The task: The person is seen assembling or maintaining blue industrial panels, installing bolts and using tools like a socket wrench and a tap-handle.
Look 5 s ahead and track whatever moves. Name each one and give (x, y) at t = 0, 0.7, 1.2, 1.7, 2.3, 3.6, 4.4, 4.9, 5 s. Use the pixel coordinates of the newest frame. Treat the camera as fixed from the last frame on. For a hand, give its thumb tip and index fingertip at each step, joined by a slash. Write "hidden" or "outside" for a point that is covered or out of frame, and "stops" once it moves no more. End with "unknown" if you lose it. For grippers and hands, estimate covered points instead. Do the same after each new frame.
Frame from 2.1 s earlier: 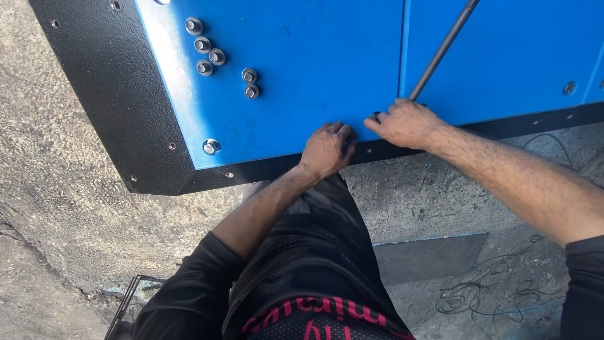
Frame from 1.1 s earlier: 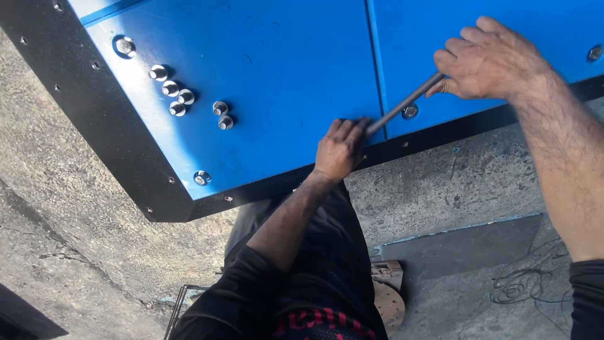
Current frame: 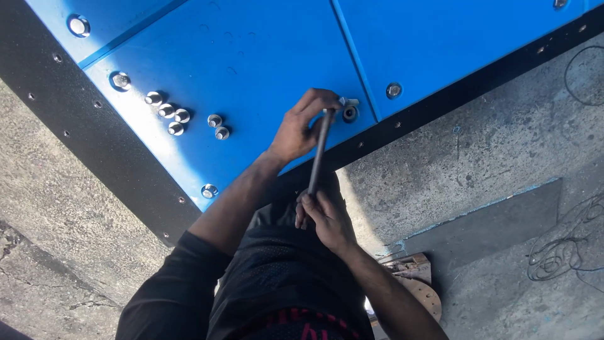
L-shaped socket wrench: (321, 149) (273, 100) (244, 38) stops
T-handle tap wrench: hidden hidden hidden hidden hidden outside (351, 63) stops
silver hex bolt: (348, 102) (342, 93) (388, 175) (355, 151) hidden (274, 19) stops
flat metal washer: (350, 113) (350, 113) (338, 90) (325, 65) (259, 22) stops
left hand: (328, 119)/(341, 109) (254, 71)/(251, 62) (358, 117)/(351, 103) (344, 100)/(338, 92) (300, 103)/(301, 87) (267, 127)/(241, 119) (234, 137)/(191, 129) (234, 132)/(184, 127) (236, 132)/(185, 127)
right hand: (313, 192)/(304, 199) (334, 96)/(343, 82) (387, 158)/(384, 157) (350, 150)/(350, 150) (399, 73)/(397, 74) outside (354, 72)/(338, 49) (357, 68)/(337, 56) (355, 66)/(340, 55)

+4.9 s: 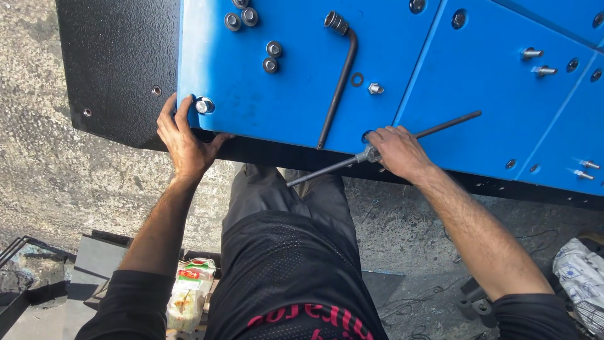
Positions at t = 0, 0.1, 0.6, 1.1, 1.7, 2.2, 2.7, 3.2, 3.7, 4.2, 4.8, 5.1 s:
T-handle tap wrench: (377, 151) (378, 150) (381, 137) (389, 139) (389, 150) (374, 153) (374, 152) (366, 144) (374, 147) (371, 144) (386, 145) (392, 148)
left hand: (233, 136)/(186, 96) (234, 136)/(187, 97) (235, 137)/(186, 98) (322, 189)/(314, 179) (351, 195)/(342, 202) (339, 116)/(333, 102) (420, 159)/(427, 152) (335, 161)/(329, 155) (360, 176)/(354, 188) (351, 145)/(345, 134) (368, 203)/(369, 200) (399, 207)/(396, 198)
right hand: (378, 160)/(369, 139) (377, 157)/(371, 140) (366, 144)/(378, 138) (374, 127)/(381, 134) (411, 126)/(420, 133) (406, 198)/(408, 204) (291, 158)/(275, 155) (375, 47)/(356, 30) (391, 116)/(386, 103) (363, 151)/(372, 136) (367, 138)/(377, 140) (376, 152)/(381, 147)

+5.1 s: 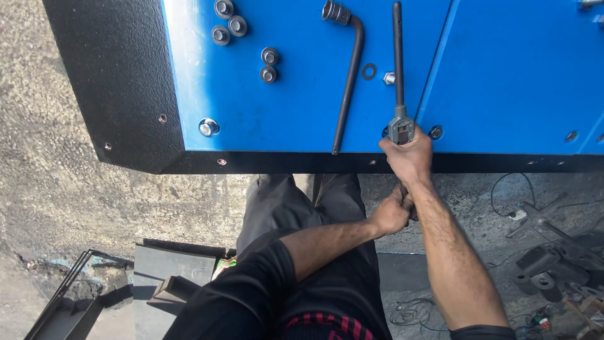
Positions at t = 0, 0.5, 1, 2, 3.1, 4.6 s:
T-handle tap wrench: (401, 131) (415, 141) (411, 142) (407, 138) (411, 135) (397, 129)
left hand: (415, 193)/(412, 183) (471, 203)/(447, 180) (466, 200)/(469, 196) (387, 202)/(385, 209) (412, 197)/(410, 200) (240, 137)/(187, 111)
right hand: (383, 138)/(389, 132) (401, 154)/(406, 143) (399, 147)/(410, 136) (387, 144)/(410, 135) (407, 140)/(400, 133) (399, 145)/(394, 118)

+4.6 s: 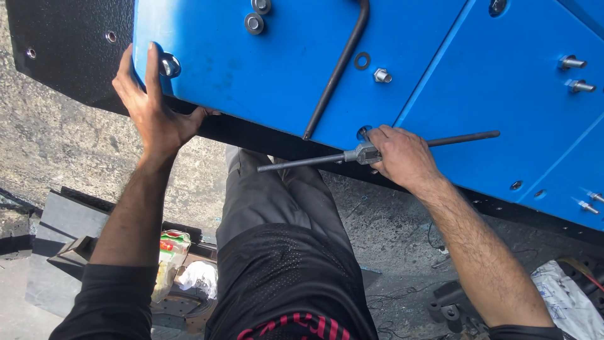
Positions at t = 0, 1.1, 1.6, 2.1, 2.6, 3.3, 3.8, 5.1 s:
T-handle tap wrench: (373, 152) (382, 139) (383, 146) (381, 132) (383, 154) (388, 130) (392, 129) hidden
left hand: (208, 107)/(153, 55) (223, 104)/(154, 48) (226, 108)/(157, 50) (226, 100)/(157, 44) (226, 101)/(163, 48) (229, 98)/(164, 40) (241, 128)/(197, 95) (435, 128)/(433, 123)
right hand: (369, 168)/(373, 141) (391, 124)/(388, 133) (384, 155)/(389, 137) (367, 143)/(376, 143) (380, 154)/(383, 148) (370, 140)/(376, 137) (371, 118)/(372, 130) (222, 207)/(215, 209)

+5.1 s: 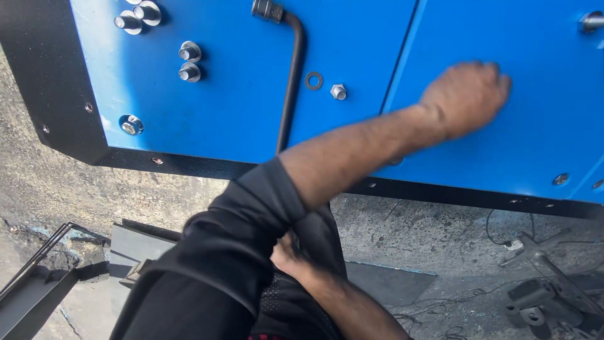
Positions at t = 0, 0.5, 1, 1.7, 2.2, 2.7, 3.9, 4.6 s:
T-handle tap wrench: hidden (355, 144) (364, 146) (330, 148) (349, 150) (347, 143) (345, 124) (370, 121)
left hand: (483, 92)/(480, 87) (438, 258)/(439, 247) (323, 226)/(318, 230) (445, 177)/(466, 156) (364, 223)/(361, 213) (236, 97)/(233, 92) (318, 221)/(309, 181) (271, 214)/(268, 206)
right hand: (265, 218)/(260, 220) (385, 41)/outside (404, 30)/(422, 39) (230, 144)/(205, 138) (348, 8)/(327, 16) (415, 168)/(419, 169) outside (379, 211)/(383, 209)

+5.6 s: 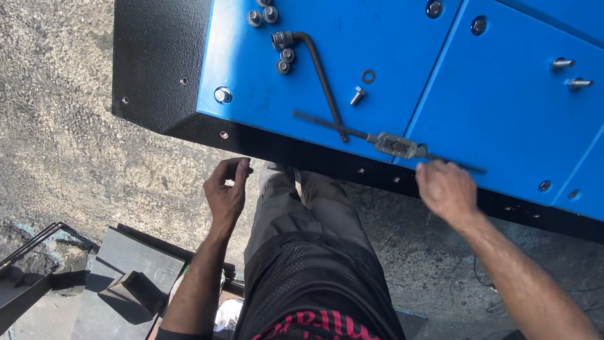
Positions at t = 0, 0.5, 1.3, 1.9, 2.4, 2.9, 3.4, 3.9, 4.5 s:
T-handle tap wrench: (396, 145) (371, 133) (373, 138) (387, 166) (408, 169) (482, 124) (493, 119) (485, 136) (485, 136)
silver hex bolt: (358, 96) (358, 96) (358, 96) (358, 96) (358, 96) (358, 96) (358, 96) (346, 117) (345, 94)
silver hex bolt: (222, 95) (222, 95) (222, 95) (222, 95) (222, 95) (226, 100) (218, 101) (218, 92) (207, 88)
left hand: (246, 163)/(246, 163) (253, 155)/(253, 156) (309, 104)/(309, 73) (371, 240)/(367, 218) (396, 226)/(389, 218) (210, 97)/(192, 82) (220, 92)/(209, 89) (228, 94)/(212, 89) (236, 100)/(229, 92)
right hand: (416, 167)/(423, 179) (341, 147)/(355, 118) (313, 102)/(312, 85) (373, 208)/(393, 190) (394, 184)/(388, 151) (459, 128)/(471, 116) (459, 131)/(469, 123) (352, 123)/(358, 103) (361, 111)/(367, 78)

